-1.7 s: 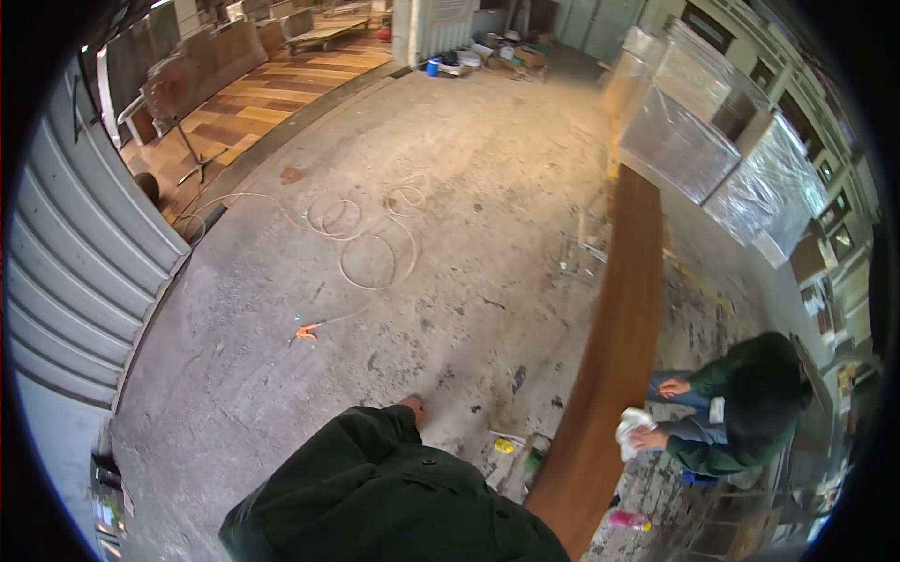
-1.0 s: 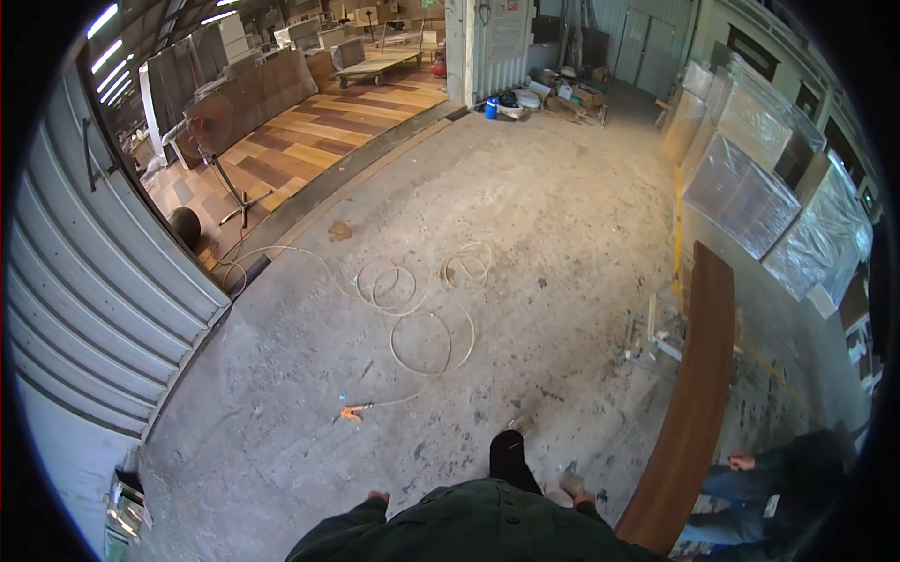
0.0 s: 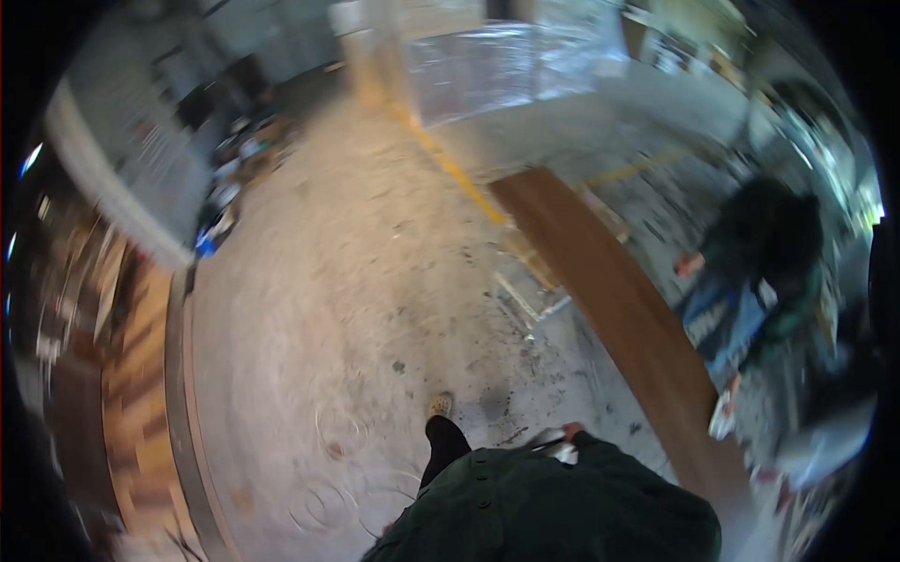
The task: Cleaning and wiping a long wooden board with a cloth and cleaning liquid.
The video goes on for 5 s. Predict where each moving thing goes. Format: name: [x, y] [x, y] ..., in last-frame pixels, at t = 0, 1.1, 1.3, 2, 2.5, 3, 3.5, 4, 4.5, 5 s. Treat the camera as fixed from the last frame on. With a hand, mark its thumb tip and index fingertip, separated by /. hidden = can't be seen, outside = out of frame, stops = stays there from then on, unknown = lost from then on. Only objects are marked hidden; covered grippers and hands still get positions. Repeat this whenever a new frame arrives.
small folded grey-white cloth: [564, 452] [494, 512] [496, 508] [483, 494] [483, 488] [487, 487] [493, 490] [494, 493] stops
left hand: [403, 503]/[395, 491] [471, 392]/[460, 392] [476, 350]/[469, 352] [547, 357]/[543, 352] [472, 352]/[477, 353] [520, 369]/[520, 368] [539, 372]/[537, 366] [507, 382]/[505, 380] [563, 323]/[555, 316] [502, 361]/[498, 356]
right hand: [559, 444]/[558, 442] [483, 514]/[482, 520] [485, 504]/[486, 515] [476, 485]/[472, 488] [472, 480]/[470, 482] [476, 478]/[471, 485] [479, 486]/[479, 489] [477, 491]/[477, 496] [479, 494]/[477, 495] [483, 506]/[482, 506]

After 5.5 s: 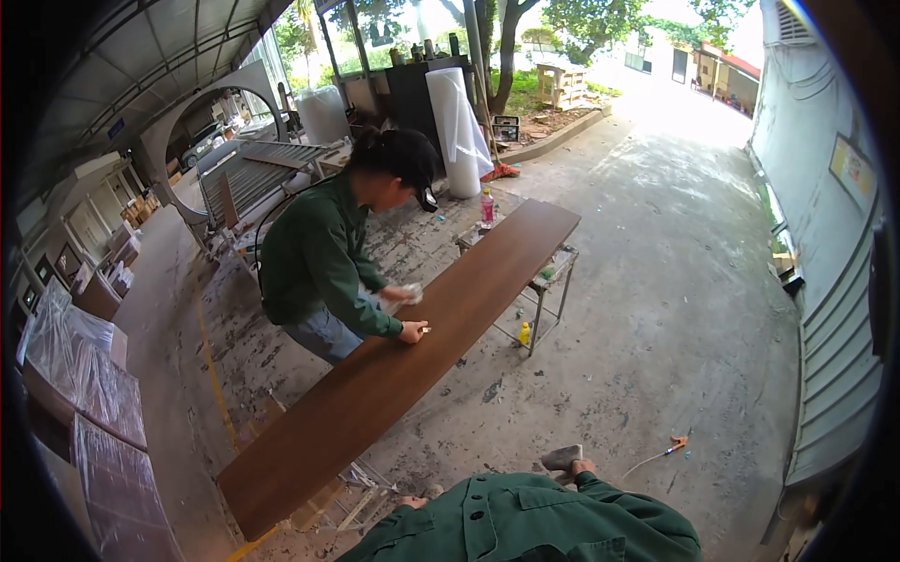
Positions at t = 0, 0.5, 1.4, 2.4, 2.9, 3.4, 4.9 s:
right hand: [573, 463]/[574, 464] [561, 475]/[573, 471] stops

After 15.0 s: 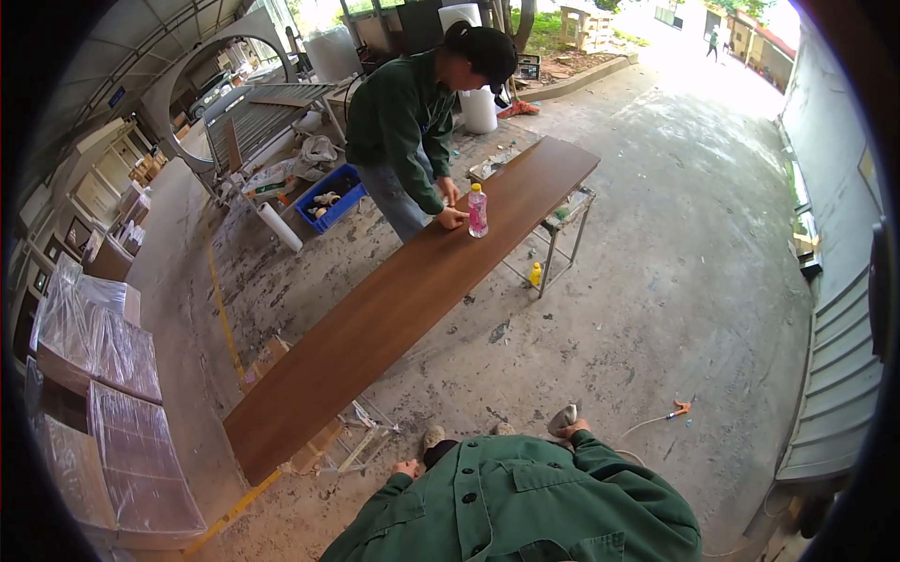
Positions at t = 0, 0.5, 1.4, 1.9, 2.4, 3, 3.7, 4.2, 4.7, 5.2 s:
small folded grey-white cloth: [562, 419] [563, 419] [559, 415] [562, 419] [559, 414] [546, 430] [491, 302] [516, 278] stops
left hand: [416, 459]/[417, 468] [418, 459]/[419, 469] [415, 459]/[414, 467] [417, 454]/[413, 464] [415, 456]/[418, 465] [433, 429]/[427, 437] [407, 304]/[402, 293] [407, 306]/[403, 294] [408, 302]/[402, 289] [406, 299]/[401, 288]
right hand: [556, 433]/[569, 429] [557, 433]/[569, 430] [553, 430]/[565, 425] [554, 433]/[566, 430] [551, 428]/[565, 425] [542, 442]/[556, 438] [478, 299]/[488, 306] [507, 275]/[513, 283] stops

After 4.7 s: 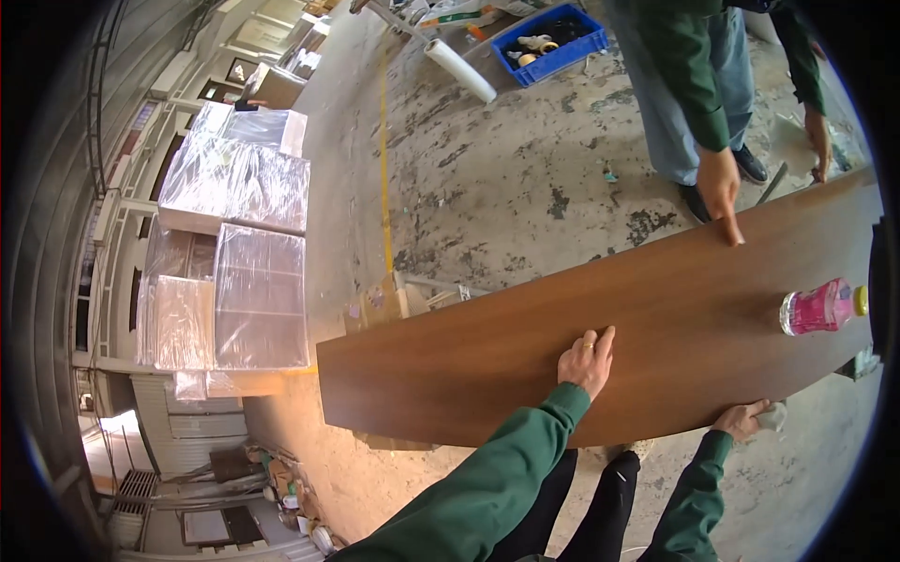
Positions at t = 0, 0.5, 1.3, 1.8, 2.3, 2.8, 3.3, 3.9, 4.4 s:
small folded grey-white cloth: [772, 416] [774, 411] [679, 431] [696, 435] [668, 434] [653, 438] [661, 439] [653, 431] [650, 418]
left hand: [609, 352]/[611, 328] [609, 345]/[610, 325] [611, 343]/[612, 330] [616, 353]/[616, 332] [602, 351]/[606, 333] [589, 350]/[596, 336] [593, 349]/[598, 334] [589, 343]/[596, 329] [664, 339]/[655, 325]
right hand: [765, 400]/[768, 401] [764, 394]/[765, 398] [676, 421]/[676, 426] [682, 428]/[681, 419] [663, 424]/[654, 428] [652, 426]/[643, 427] [658, 426]/[657, 420] [650, 419]/[645, 420] [647, 416]/[633, 428]

